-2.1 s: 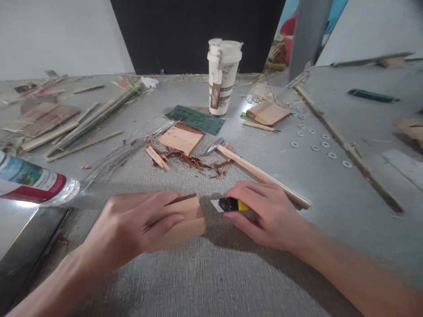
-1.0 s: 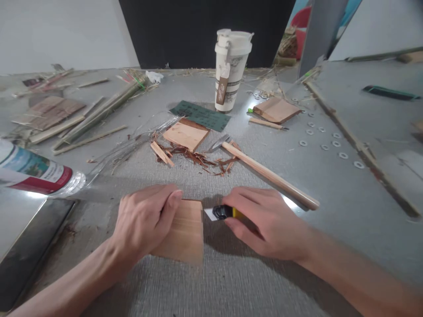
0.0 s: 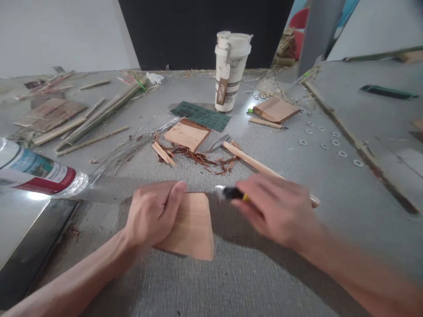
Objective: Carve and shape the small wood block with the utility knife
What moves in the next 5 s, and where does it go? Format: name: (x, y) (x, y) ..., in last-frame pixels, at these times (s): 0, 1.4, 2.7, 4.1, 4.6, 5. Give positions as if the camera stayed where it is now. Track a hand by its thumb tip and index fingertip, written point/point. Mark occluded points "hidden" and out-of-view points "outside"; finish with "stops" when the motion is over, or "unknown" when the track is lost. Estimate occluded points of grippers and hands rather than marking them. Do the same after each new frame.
yellow and black utility knife: (242, 195) (237, 212) (236, 226) (236, 226) (232, 222) (248, 203)
right hand: (239, 196)/(240, 190) (227, 220)/(232, 210) (225, 233)/(231, 225) (225, 236)/(233, 227) (226, 226)/(232, 217) (240, 205)/(242, 201)

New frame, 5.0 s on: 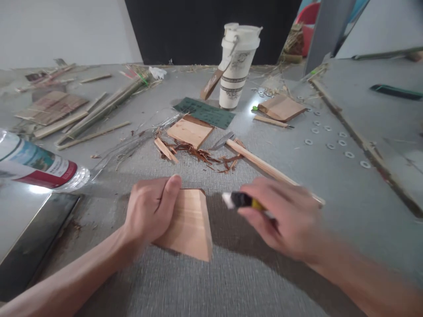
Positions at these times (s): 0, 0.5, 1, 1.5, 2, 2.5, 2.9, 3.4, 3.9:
small light wood block: (181, 224) (187, 226) (184, 228) (187, 228) (186, 216) (183, 222) (185, 223) (184, 216) (184, 224)
yellow and black utility knife: (253, 203) (235, 225) (255, 197) (235, 231) (239, 211) (242, 221) (234, 228) (240, 213) (238, 227)
left hand: (175, 179)/(178, 202) (181, 181)/(182, 201) (179, 183)/(179, 208) (183, 183)/(182, 204) (180, 177)/(165, 209) (178, 177)/(175, 204) (181, 178)/(177, 205) (176, 177)/(173, 204) (180, 178)/(175, 208)
right hand: (245, 204)/(247, 200) (223, 235)/(229, 226) (246, 197)/(247, 192) (224, 242)/(233, 233) (229, 216)/(238, 207) (230, 233)/(236, 222) (222, 239)/(232, 231) (236, 215)/(240, 206) (225, 241)/(234, 230)

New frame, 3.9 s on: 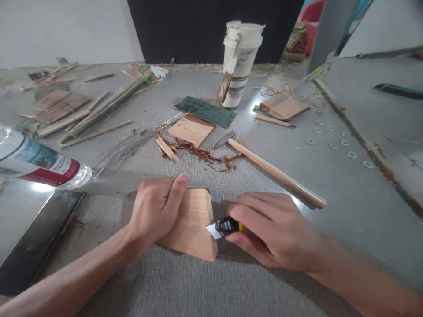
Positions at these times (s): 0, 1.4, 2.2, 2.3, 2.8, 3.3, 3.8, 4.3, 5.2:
yellow and black utility knife: (239, 225) (235, 226) (239, 218) (236, 218) (234, 217) (234, 211) (255, 187) (250, 195) (258, 194)
left hand: (181, 176)/(176, 206) (183, 178)/(176, 206) (179, 173)/(166, 205) (181, 175)/(168, 205) (184, 177)/(168, 206) (182, 175)/(171, 205) (183, 178)/(170, 208) (185, 178)/(168, 209) (189, 178)/(168, 201)
right hand: (226, 239)/(235, 229) (225, 236)/(234, 225) (230, 226)/(232, 217) (226, 230)/(231, 221) (222, 228)/(229, 219) (223, 219)/(230, 211) (243, 190)/(242, 188) (237, 199)/(237, 192) (244, 196)/(235, 184)

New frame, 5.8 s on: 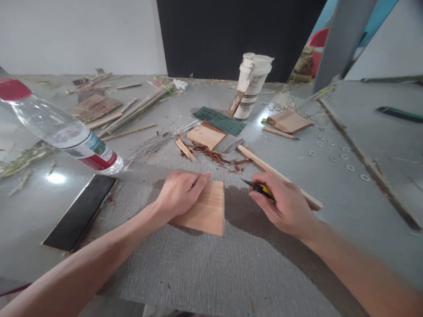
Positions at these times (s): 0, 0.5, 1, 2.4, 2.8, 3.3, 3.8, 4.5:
yellow and black utility knife: (264, 190) (264, 188) (261, 189) (250, 202) (235, 221) (229, 218) (230, 222) (227, 217)
left hand: (207, 173)/(189, 190) (209, 173)/(192, 190) (209, 173)/(193, 194) (204, 175)/(190, 197) (207, 182)/(193, 194) (213, 185)/(198, 194) (212, 189)/(199, 195) (210, 185)/(199, 193)
right hand: (251, 191)/(251, 187) (252, 191)/(252, 186) (248, 194)/(247, 188) (243, 207)/(239, 200) (232, 231)/(236, 229) (228, 223)/(232, 221) (229, 227)/(233, 227) (227, 223)/(227, 219)

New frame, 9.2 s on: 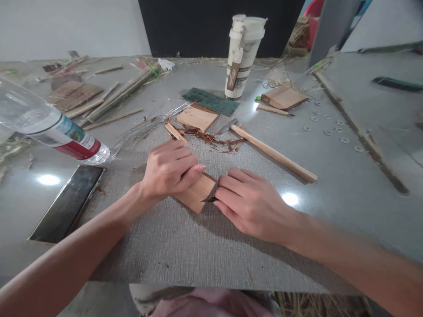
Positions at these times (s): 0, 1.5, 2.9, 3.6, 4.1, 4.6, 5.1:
yellow and black utility knife: (214, 198) (217, 202) (216, 199) (220, 197) (212, 201) (214, 198) (219, 207)

